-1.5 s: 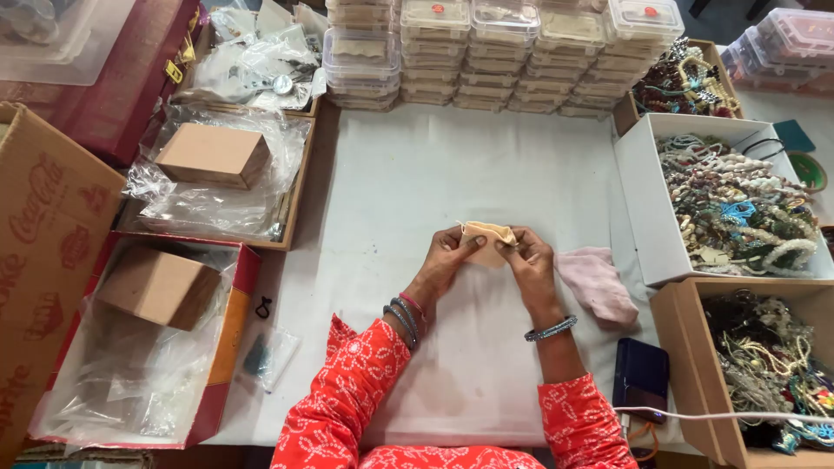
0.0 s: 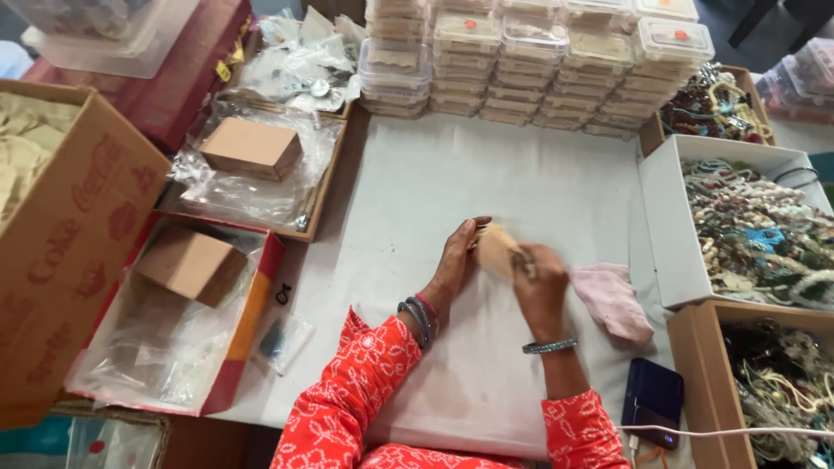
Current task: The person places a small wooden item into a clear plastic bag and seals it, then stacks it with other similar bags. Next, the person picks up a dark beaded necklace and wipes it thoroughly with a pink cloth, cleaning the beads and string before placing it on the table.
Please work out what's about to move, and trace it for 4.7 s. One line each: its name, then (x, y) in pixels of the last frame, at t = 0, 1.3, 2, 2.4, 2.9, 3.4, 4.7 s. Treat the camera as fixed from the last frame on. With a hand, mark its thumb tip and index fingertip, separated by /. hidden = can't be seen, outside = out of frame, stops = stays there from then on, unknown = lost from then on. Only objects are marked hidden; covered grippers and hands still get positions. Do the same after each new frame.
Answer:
small beige cloth pouch: (498, 251) (548, 260) (559, 250) (587, 231) (587, 231) (582, 237) (582, 237)
small clear plastic hinged box: hidden hidden (361, 272) (461, 263) (465, 262) (466, 251) (494, 260)
pink wiping cloth: (612, 302) (612, 302) (612, 302) (612, 302) (612, 302) (598, 279) (505, 251)
left hand: (469, 221)/(491, 220) (108, 374)/(102, 371) (350, 270)/(353, 254) (459, 249)/(453, 225) (462, 248)/(459, 228) (469, 282)/(441, 227) (479, 266)/(488, 238)
right hand: (516, 253)/(521, 246) (551, 260)/(567, 240) (568, 248)/(579, 231) (601, 238)/(608, 224) (598, 239)/(616, 224) (594, 281)/(614, 261) (518, 256)/(516, 237)

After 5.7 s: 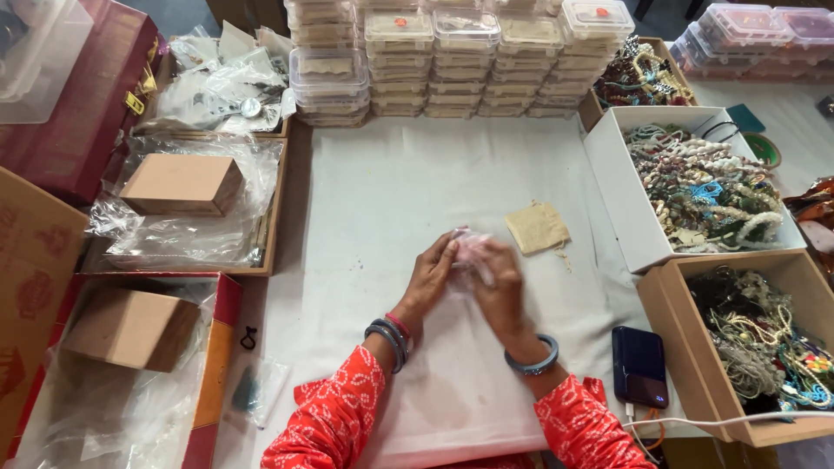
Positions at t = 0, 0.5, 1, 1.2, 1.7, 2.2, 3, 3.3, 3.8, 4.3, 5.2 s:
small beige cloth pouch: (537, 228) (537, 228) (537, 228) (537, 228) (537, 228) (537, 228) (534, 225) (513, 219) (516, 227) (507, 238) (455, 255)
small clear plastic hinged box: (463, 257) (451, 244) (467, 247) (459, 245) (465, 252) (458, 245) (454, 251) stops
pink wiping cloth: (474, 253) (445, 247) (454, 253) (445, 254) (459, 262) (466, 285) (599, 273) stops
left hand: (454, 242)/(466, 229) (427, 232)/(438, 218) (452, 243)/(432, 207) (440, 236)/(450, 221) (453, 244)/(463, 241) (441, 238)/(442, 231) (429, 233)/(436, 234) (428, 232)/(434, 233) (427, 232)/(434, 233) (429, 233)/(435, 233) (423, 238)/(425, 227)
right hand: (471, 265)/(468, 247) (453, 276)/(446, 260) (463, 269)/(457, 249) (446, 282)/(439, 261) (453, 278)/(451, 266) (483, 279)/(471, 275) (547, 233)/(564, 220) (506, 240)/(513, 227) (529, 230)/(529, 217) (519, 233)/(522, 230) (469, 256)/(466, 242)

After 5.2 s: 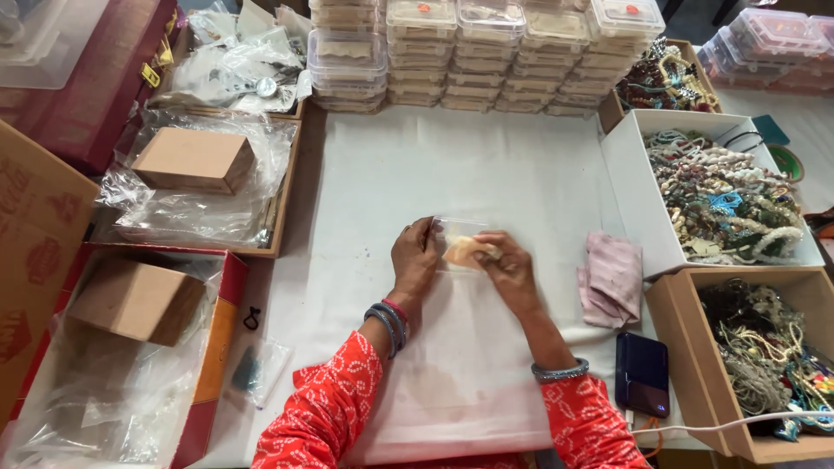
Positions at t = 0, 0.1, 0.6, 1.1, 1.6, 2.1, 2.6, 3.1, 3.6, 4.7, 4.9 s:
small beige cloth pouch: (465, 251) (456, 258) (454, 256) (470, 250) (468, 246) (459, 251) (467, 250) (468, 260) (475, 258) (467, 268) (464, 276)
small clear plastic hinged box: (460, 245) (460, 248) (455, 251) (474, 249) (471, 248) (466, 252) (471, 250) (470, 261) (470, 259) (469, 266) (466, 269)
left hand: (433, 232)/(436, 221) (436, 233)/(439, 217) (438, 245)/(429, 243) (454, 249)/(447, 235) (445, 259)/(441, 243) (443, 262)/(441, 238) (460, 269)/(450, 249) (455, 266)/(453, 231) (463, 258)/(462, 251) (454, 261)/(453, 247) (441, 270)/(448, 262)
right hand: (479, 254)/(478, 239) (468, 258)/(463, 244) (460, 259)/(460, 237) (479, 249)/(488, 237) (484, 250)/(490, 238) (474, 265)/(472, 240) (487, 257)/(481, 239) (491, 265)/(477, 252) (479, 260)/(485, 245) (474, 263)/(473, 256) (486, 276)/(468, 262)

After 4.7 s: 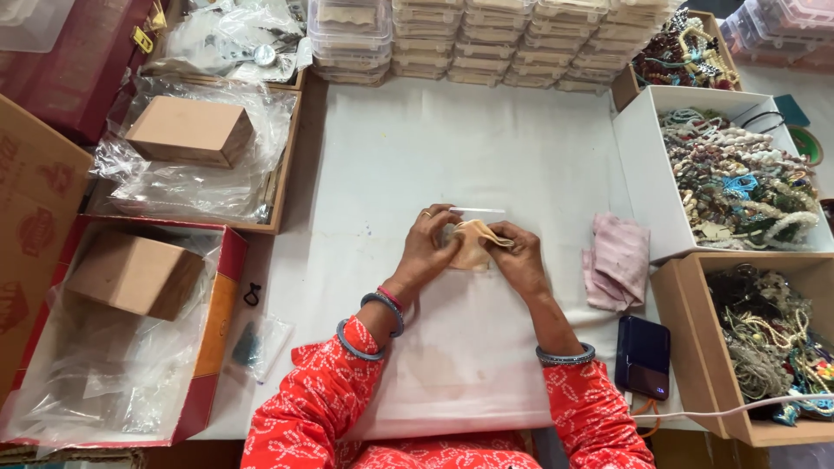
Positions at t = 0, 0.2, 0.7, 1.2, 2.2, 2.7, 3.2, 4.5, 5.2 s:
left hand: (460, 237)/(459, 223) (446, 246)/(453, 238) (460, 250)/(448, 248) (465, 253)/(461, 247) (458, 258)/(457, 252) (459, 257)/(458, 249) (461, 259)/(458, 250) (447, 247)/(442, 245) (461, 263)/(465, 249)
right hand: (480, 240)/(479, 232) (492, 254)/(474, 239) (489, 264)/(482, 249) (489, 260)/(483, 256) (484, 252)/(484, 247) (488, 249)/(488, 238) (488, 251)/(487, 241) (487, 258)/(464, 242) (487, 256)/(477, 239)

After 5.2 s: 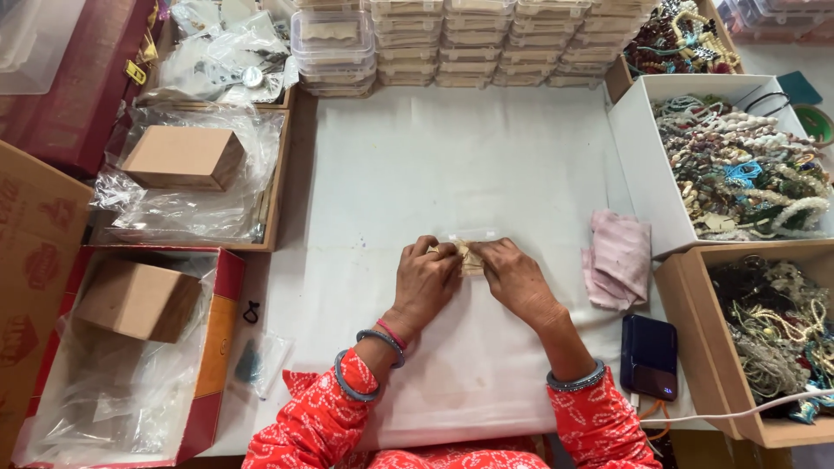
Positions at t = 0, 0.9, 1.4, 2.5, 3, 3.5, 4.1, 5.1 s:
small beige cloth pouch: (468, 258) (464, 257) (466, 259) (462, 252) (463, 240) (465, 234) (459, 227) (512, 68)
small clear plastic hinged box: (468, 254) (464, 258) (466, 259) (462, 254) (463, 241) (464, 235) (459, 228) (512, 68)
left hand: (457, 271)/(460, 258) (454, 309)/(451, 273) (447, 283)/(450, 262) (446, 276)/(443, 256) (439, 259)/(416, 220) (441, 235)/(444, 236) (436, 232)/(439, 230) (435, 235)/(430, 213)
right hand: (483, 264)/(472, 246) (483, 263)/(481, 252) (481, 265)/(479, 250) (486, 253)/(487, 237) (487, 246)/(489, 223) (489, 238)/(492, 220) (484, 239)/(487, 226) (549, 66)/(552, 52)

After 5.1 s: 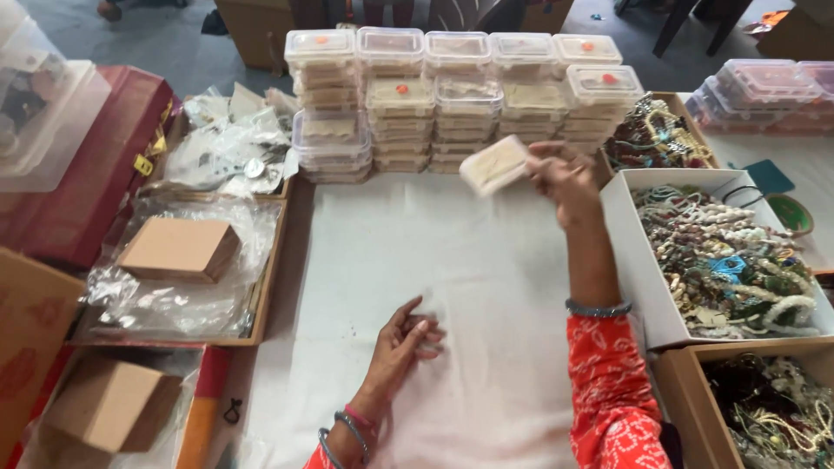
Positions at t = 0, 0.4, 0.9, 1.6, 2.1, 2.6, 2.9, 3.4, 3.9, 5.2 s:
small beige cloth pouch: (496, 165) (444, 247) (598, 94) (584, 39) (585, 38) (585, 38) (585, 38) (585, 38) (585, 38) hidden
small clear plastic hinged box: (496, 165) (445, 246) (598, 94) (584, 41) (585, 39) (585, 39) (585, 39) (585, 39) (585, 39) hidden
left hand: (424, 323)/(421, 297) (429, 322)/(415, 286) (430, 331)/(430, 310) (426, 347)/(430, 337) (430, 345)/(435, 334) (477, 404)/(490, 380) (460, 396)/(459, 385) (455, 388)/(458, 379) (460, 387)/(462, 378) (454, 389)/(460, 372)
right hand: (532, 163)/(534, 151) (476, 234)/(475, 224) (638, 105)/(644, 101) (616, 40)/(615, 39) (631, 99)/(632, 98) (565, 193)/(565, 184) (591, 125)/(602, 102) (577, 70)/(593, 36) (580, 74)/(592, 59) outside

